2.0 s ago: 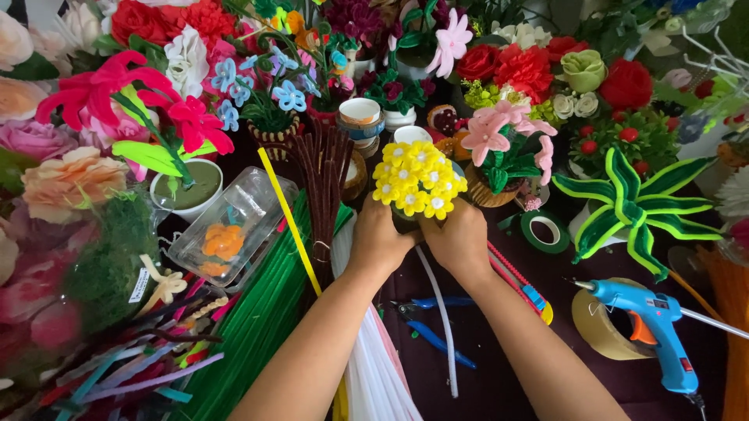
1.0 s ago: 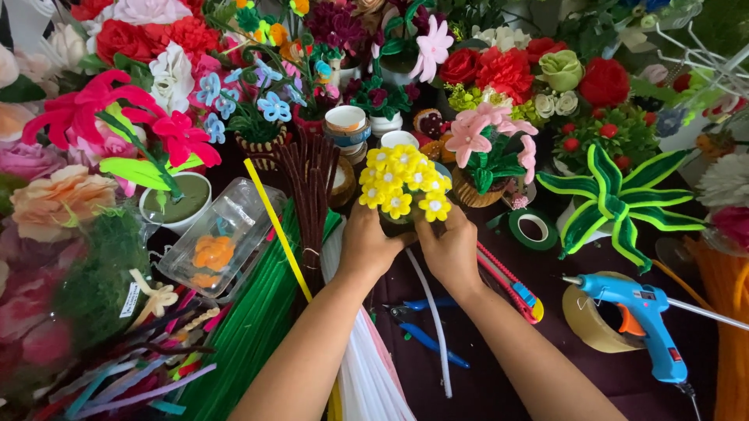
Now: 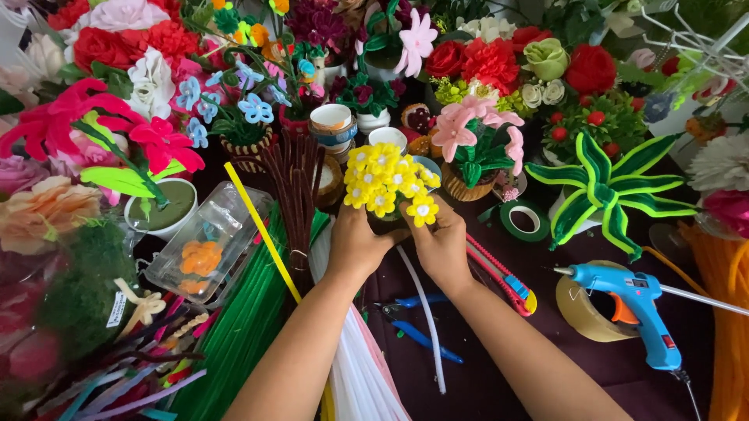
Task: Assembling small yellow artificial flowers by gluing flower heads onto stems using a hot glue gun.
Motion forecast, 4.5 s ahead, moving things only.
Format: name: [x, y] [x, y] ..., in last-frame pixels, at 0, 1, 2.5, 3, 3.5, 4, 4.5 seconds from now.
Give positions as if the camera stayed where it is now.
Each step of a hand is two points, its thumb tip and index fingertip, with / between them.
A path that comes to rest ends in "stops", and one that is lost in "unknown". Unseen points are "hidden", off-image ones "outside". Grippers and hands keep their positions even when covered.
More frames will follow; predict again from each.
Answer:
single yellow flower with green stem: [423, 210] [428, 207] [436, 177] [537, 221] [478, 197] [388, 181] [416, 192]
left hand: [400, 229]/[370, 182] [403, 229]/[370, 180] [402, 230]/[367, 181] [405, 233]/[363, 183] [421, 255]/[390, 246] [401, 187]/[403, 184] [418, 202]/[415, 200]
right hand: [400, 199]/[403, 213] [406, 212]/[415, 210] [423, 207]/[421, 211] [482, 197]/[460, 214] [445, 199]/[427, 217] [426, 208]/[399, 211] [400, 228]/[404, 221]

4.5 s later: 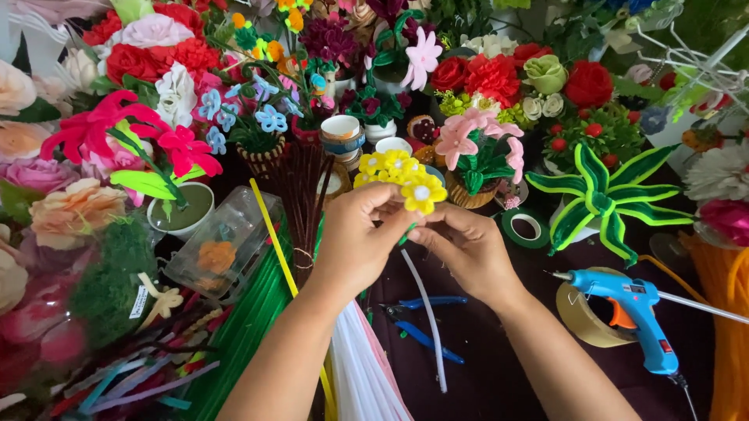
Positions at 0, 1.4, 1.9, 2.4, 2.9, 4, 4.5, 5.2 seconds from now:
small brown pot of yellow flowers: [390, 178] [391, 196] stops
single yellow flower with green stem: [420, 196] [422, 216] [417, 216] [424, 210] [420, 219] [423, 207] stops
left hand: [421, 206]/[419, 204] [402, 236]/[380, 191] [403, 234]/[381, 193] stops
right hand: [404, 230]/[409, 223] [419, 221]/[421, 221] [417, 218]/[418, 222] [406, 216]/[411, 213] [409, 219]/[421, 225] [411, 215]/[429, 224] [411, 218]/[420, 219] [409, 217]/[416, 218]

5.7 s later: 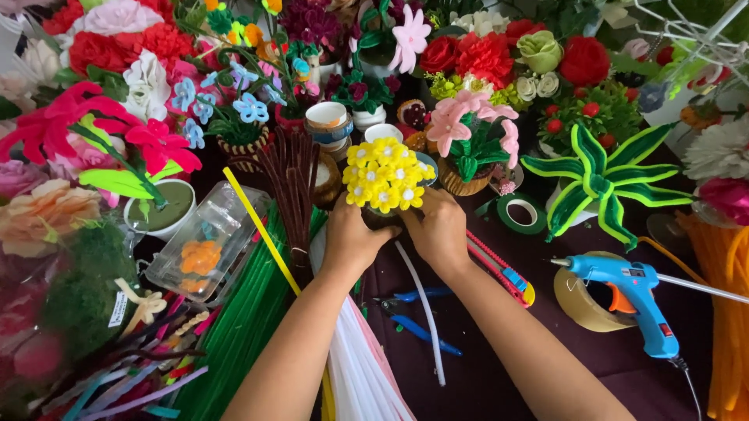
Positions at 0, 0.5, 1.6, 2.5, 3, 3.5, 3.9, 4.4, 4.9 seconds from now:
small brown pot of yellow flowers: [383, 185] [383, 185] [386, 190] [384, 185] [384, 180] [386, 177] [384, 176] [386, 170] [390, 169]
left hand: [390, 226]/[368, 186] [391, 225]/[369, 186] [398, 226]/[368, 175] [392, 226]/[368, 176] [386, 231]/[366, 183] [386, 243]/[364, 198] [379, 245]/[364, 200] [403, 228]/[370, 176] [403, 229]/[374, 188]
right hand: [400, 205]/[407, 208] [401, 205]/[411, 210] [386, 210]/[405, 192] [414, 195]/[408, 193] [437, 189]/[440, 170] [427, 191]/[433, 173] [427, 187]/[440, 186] [425, 189]/[424, 181] [427, 194]/[419, 196]

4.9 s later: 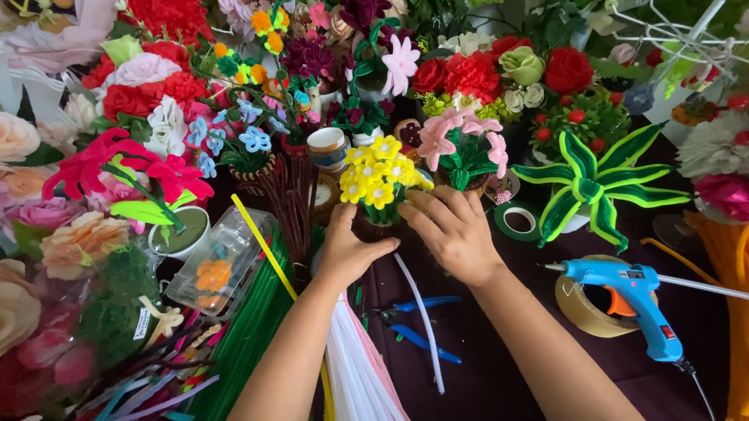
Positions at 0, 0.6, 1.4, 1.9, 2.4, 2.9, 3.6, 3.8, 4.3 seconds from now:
small brown pot of yellow flowers: [379, 187] [374, 186] [380, 206] [374, 196] stops
yellow pipe cleaner: [266, 249] [266, 249] [266, 249] [266, 249] [266, 249] [293, 278] [324, 268] [317, 251] [314, 236]
left hand: [396, 242]/[369, 205] [390, 235]/[360, 190] [384, 246]/[352, 206] [392, 253]/[379, 238] [245, 248]/[257, 245] [256, 252]/[262, 253] [322, 243]/[331, 226] [335, 250]/[340, 225] [328, 249]/[340, 225]
right hand: [409, 208]/[403, 210] [420, 209]/[424, 198] [386, 232]/[402, 220] [391, 236]/[405, 216] [338, 282]/[333, 273] [295, 285]/[295, 285] [354, 321]/[338, 311] [349, 334]/[334, 323] [357, 291]/[354, 297]

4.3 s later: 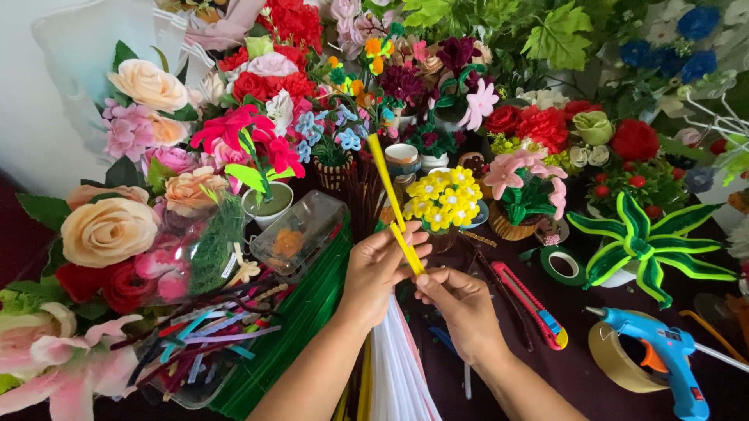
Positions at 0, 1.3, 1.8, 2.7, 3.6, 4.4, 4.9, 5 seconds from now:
yellow pipe cleaner: [399, 225] [392, 220] [388, 218] [433, 252] [431, 294] [401, 224] stops
left hand: [408, 238]/[418, 222] [400, 234]/[410, 224] [398, 235]/[409, 223] [430, 257]/[431, 249] [431, 306]/[428, 317] [412, 235]/[414, 220] stops
right hand: [421, 281]/[416, 286] [427, 278]/[416, 274] [426, 283]/[419, 276] [439, 273]/[439, 259] [451, 281]/[441, 283] [421, 277]/[415, 280] stops

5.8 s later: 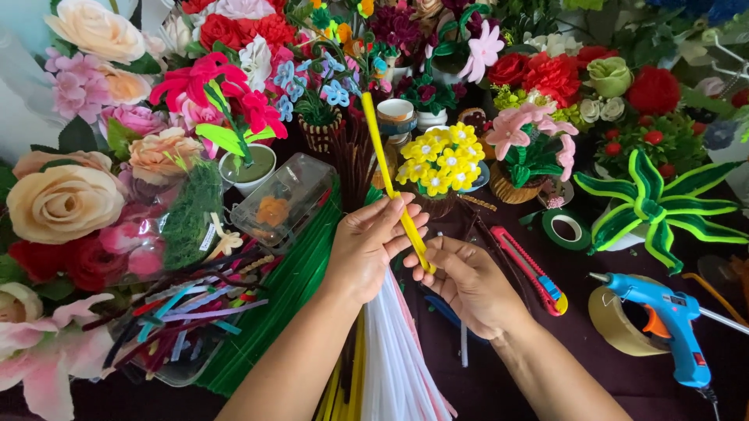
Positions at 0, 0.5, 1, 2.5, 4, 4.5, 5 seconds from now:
yellow pipe cleaner: [392, 192] [382, 188] [381, 187] [375, 183] [393, 193] [437, 237] [430, 230]
left hand: [403, 203]/[408, 189] [396, 197]/[399, 185] [394, 200]/[398, 186] [388, 197]/[391, 182] [399, 206]/[406, 192] [436, 248]/[445, 239] [428, 228]/[435, 221]
right hand: [423, 250]/[415, 257] [420, 252]/[411, 265] [424, 253]/[420, 261] [417, 255]/[403, 263] [449, 230]/[447, 210] [458, 228]/[452, 228] [430, 251]/[436, 220]

